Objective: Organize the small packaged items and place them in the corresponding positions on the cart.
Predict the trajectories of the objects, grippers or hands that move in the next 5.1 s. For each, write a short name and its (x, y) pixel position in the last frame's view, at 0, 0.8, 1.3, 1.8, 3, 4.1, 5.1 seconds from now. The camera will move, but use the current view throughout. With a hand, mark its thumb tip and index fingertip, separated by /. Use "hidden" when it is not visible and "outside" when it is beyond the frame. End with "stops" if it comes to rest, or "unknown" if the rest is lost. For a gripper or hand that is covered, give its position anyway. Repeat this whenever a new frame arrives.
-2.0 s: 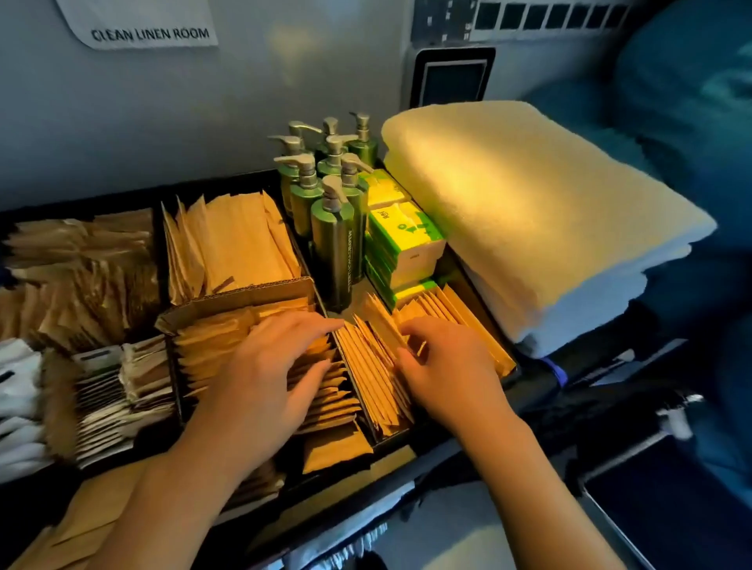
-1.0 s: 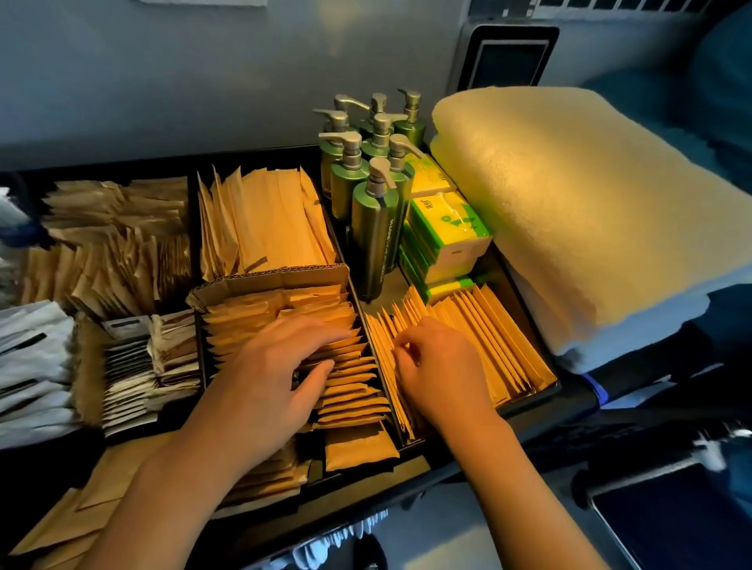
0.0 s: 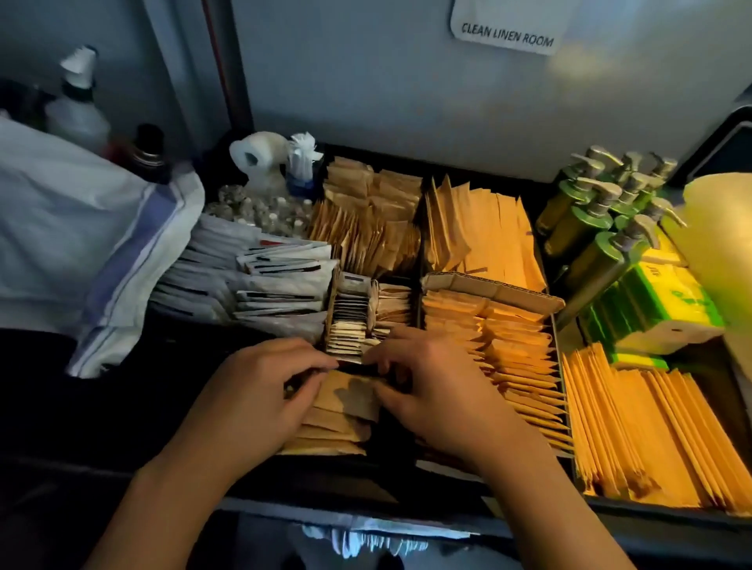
small brown paper packet: (349, 395) (321, 394) (443, 338) (535, 345) hidden hidden hidden
small brown paper packet: (333, 421) (333, 421) (333, 421) (333, 421) (333, 421) (305, 372) (570, 339)
left hand: (321, 380)/(341, 364) (323, 407)/(338, 375) (418, 343)/(431, 320) (519, 343)/(532, 323) (411, 343)/(419, 333) (295, 378)/(299, 366) (521, 337)/(535, 323)
right hand: (370, 383)/(358, 359) (343, 399)/(335, 391) (477, 344)/(470, 314) (572, 357)/(567, 330) (476, 361)/(462, 341) (328, 373)/(310, 363) (589, 345)/(586, 321)

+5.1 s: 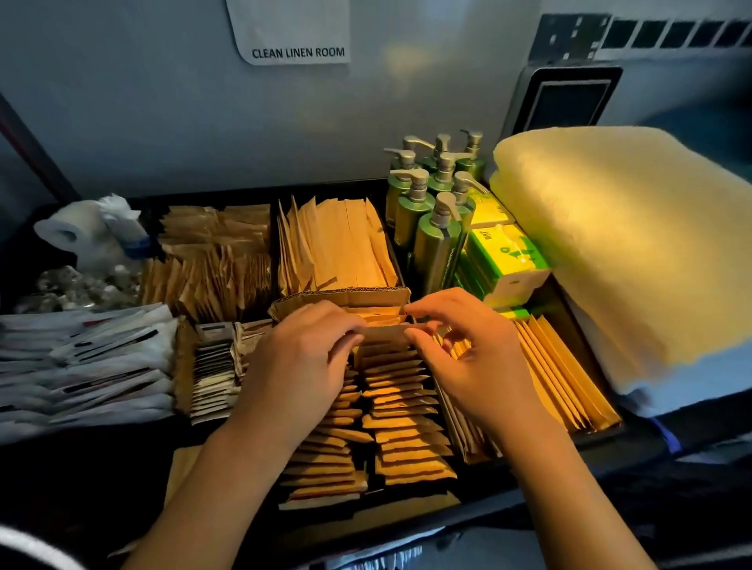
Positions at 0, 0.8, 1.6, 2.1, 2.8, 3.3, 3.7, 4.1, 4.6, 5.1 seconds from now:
small brown paper packet: (183, 470) (183, 470) (197, 481) (187, 487) (215, 399) (313, 352) (314, 362) (312, 372) hidden hidden
small brown paper packet: (190, 528) (190, 528) (190, 528) (190, 528) (190, 528) (190, 528) (190, 528) (190, 528) (190, 528) (177, 496)
left hand: (357, 342)/(366, 323) (356, 351)/(366, 337) (157, 468)/(166, 455) (138, 483)/(148, 466) (175, 419)/(178, 397) (279, 361)/(288, 345) (288, 371)/(296, 360) (285, 371)/(288, 362) (180, 443)/(187, 430) (130, 500)/(135, 475)
right hand: (414, 329)/(407, 307) (406, 351)/(393, 338) (198, 452)/(177, 442) (209, 483)/(185, 452) (226, 394)/(217, 382) (331, 347)/(323, 337) (329, 363)/(319, 353) (331, 366)/(319, 361) (179, 488)/(183, 459) (170, 503)/(168, 491)

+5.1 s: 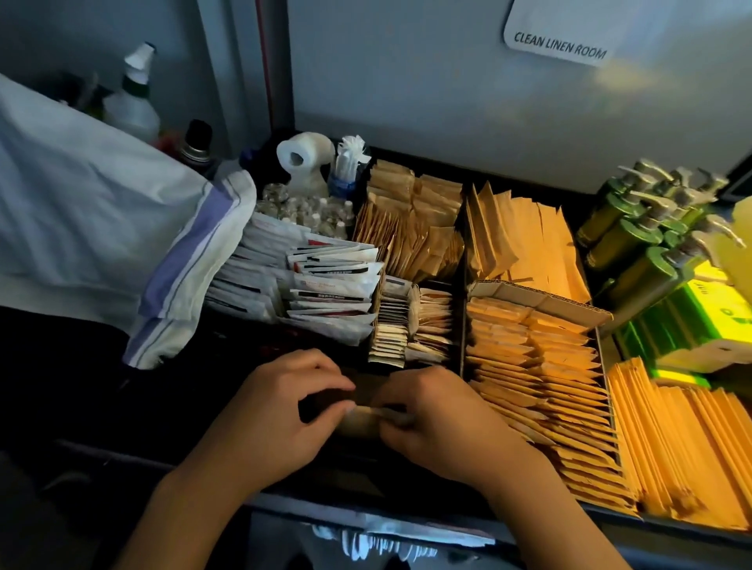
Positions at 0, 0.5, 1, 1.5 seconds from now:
small brown paper packet: (371, 418) (467, 359) (560, 356) (546, 365)
left hand: (350, 407)/(357, 388) (484, 366)/(486, 350) (596, 361)/(607, 344) (590, 368)/(599, 352)
right hand: (377, 423)/(369, 412) (526, 374)/(518, 356) (625, 368)/(620, 352) (606, 374)/(599, 362)

